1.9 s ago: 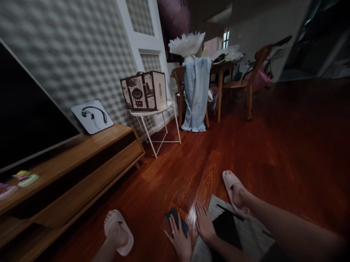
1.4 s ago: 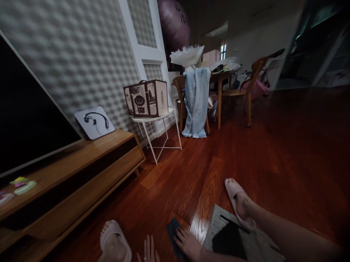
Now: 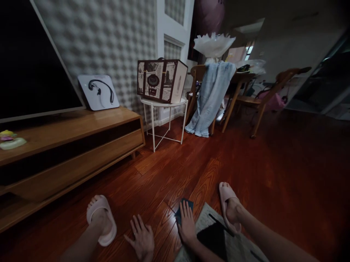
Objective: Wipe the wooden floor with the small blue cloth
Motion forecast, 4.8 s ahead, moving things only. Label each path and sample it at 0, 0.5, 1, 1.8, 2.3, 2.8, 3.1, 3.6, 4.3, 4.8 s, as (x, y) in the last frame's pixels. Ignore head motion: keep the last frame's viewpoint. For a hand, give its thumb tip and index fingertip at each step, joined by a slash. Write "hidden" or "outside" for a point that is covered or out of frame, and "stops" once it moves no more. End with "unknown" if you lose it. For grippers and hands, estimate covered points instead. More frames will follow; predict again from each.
small blue cloth: (184, 212) (187, 198) (200, 186) (189, 191) (165, 212) (208, 188) (164, 208) (211, 181) (147, 192) (203, 184)
left hand: (148, 227)/(143, 214) (148, 227)/(143, 214) (148, 226)/(141, 214) (148, 229)/(144, 214) (148, 229)/(144, 215) (148, 229)/(143, 213) (145, 227)/(140, 212) (144, 226)/(139, 214) (122, 211)/(117, 204) (146, 230)/(142, 219)
right hand: (180, 217)/(180, 202) (179, 206)/(180, 196) (194, 191)/(195, 180) (184, 200)/(177, 190) (155, 227)/(150, 214) (194, 192)/(195, 180) (161, 217)/(159, 202) (202, 182)/(206, 176) (147, 201)/(142, 193) (197, 190)/(199, 181)

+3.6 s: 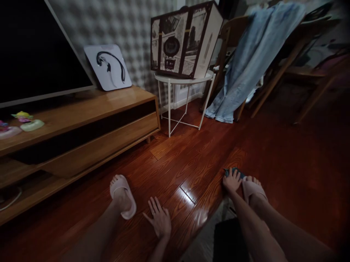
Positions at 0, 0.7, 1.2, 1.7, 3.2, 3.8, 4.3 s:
small blue cloth: (234, 174) (162, 177) (224, 177) (181, 203) (178, 212) (179, 218) (184, 198)
left hand: (160, 209)/(155, 197) (139, 191)/(134, 184) (162, 212)/(157, 201) (163, 213)/(159, 200) (143, 199)/(142, 188) (158, 227)/(155, 212) (158, 227)/(155, 212)
right hand: (222, 174)/(227, 168) (163, 186)/(157, 177) (216, 182)/(218, 172) (180, 214)/(173, 199) (172, 219)/(170, 203) (176, 225)/(170, 210) (186, 203)/(177, 191)

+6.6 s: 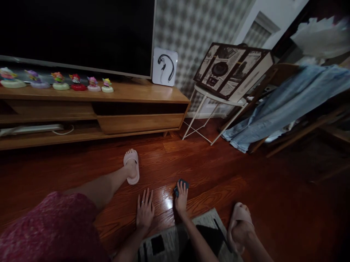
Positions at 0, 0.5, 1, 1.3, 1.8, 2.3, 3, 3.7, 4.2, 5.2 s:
small blue cloth: (181, 188) (179, 187) (189, 201) (200, 200) (190, 189) (163, 210) (163, 212) (167, 213) (167, 211) (172, 204)
right hand: (178, 197)/(177, 182) (175, 194)/(174, 181) (192, 212)/(182, 199) (218, 212)/(213, 198) (185, 194)/(186, 183) (161, 218)/(157, 202) (163, 223)/(157, 204) (168, 226)/(159, 207) (170, 227)/(160, 208) (173, 216)/(167, 199)

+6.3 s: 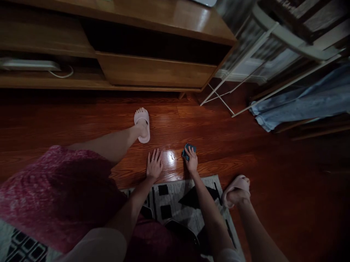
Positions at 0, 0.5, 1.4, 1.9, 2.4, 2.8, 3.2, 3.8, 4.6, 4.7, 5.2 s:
small blue cloth: (189, 152) (190, 165) (179, 164) (172, 163) (179, 135) (186, 136) (221, 162) (198, 154) (197, 158) (213, 159) (172, 160)
right hand: (186, 158)/(185, 148) (188, 173)/(189, 160) (176, 170)/(174, 156) (171, 169)/(166, 155) (174, 141)/(174, 130) (184, 143)/(181, 133) (215, 163)/(221, 154) (195, 161)/(195, 149) (195, 166)/(193, 153) (206, 165)/(208, 153) (168, 167)/(170, 153)

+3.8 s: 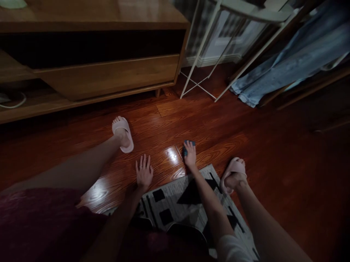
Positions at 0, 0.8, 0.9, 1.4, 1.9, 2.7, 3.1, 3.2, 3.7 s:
small blue cloth: (189, 148) (188, 153) (204, 150) (164, 162) (206, 149) (188, 153) (170, 156) (182, 153) (206, 151)
left hand: (150, 166)/(150, 156) (150, 166)/(150, 156) (150, 166)/(150, 156) (150, 167)/(149, 156) (150, 166)/(149, 155) (150, 165)/(149, 155) (150, 165)/(149, 155) (153, 163)/(149, 153) (157, 160)/(151, 150)
right hand: (186, 156)/(184, 144) (187, 161)/(183, 149) (198, 157)/(198, 145) (161, 170)/(159, 155) (203, 156)/(202, 144) (182, 159)/(184, 147) (167, 164)/(165, 153) (178, 158)/(176, 148) (220, 170)/(225, 164)

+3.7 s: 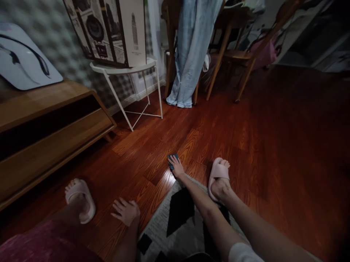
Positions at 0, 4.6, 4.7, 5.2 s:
small blue cloth: (173, 162) (175, 179) stops
left hand: (130, 203)/(119, 198) (174, 160)/(176, 158) (173, 160)/(177, 158) (176, 159)/(182, 151)

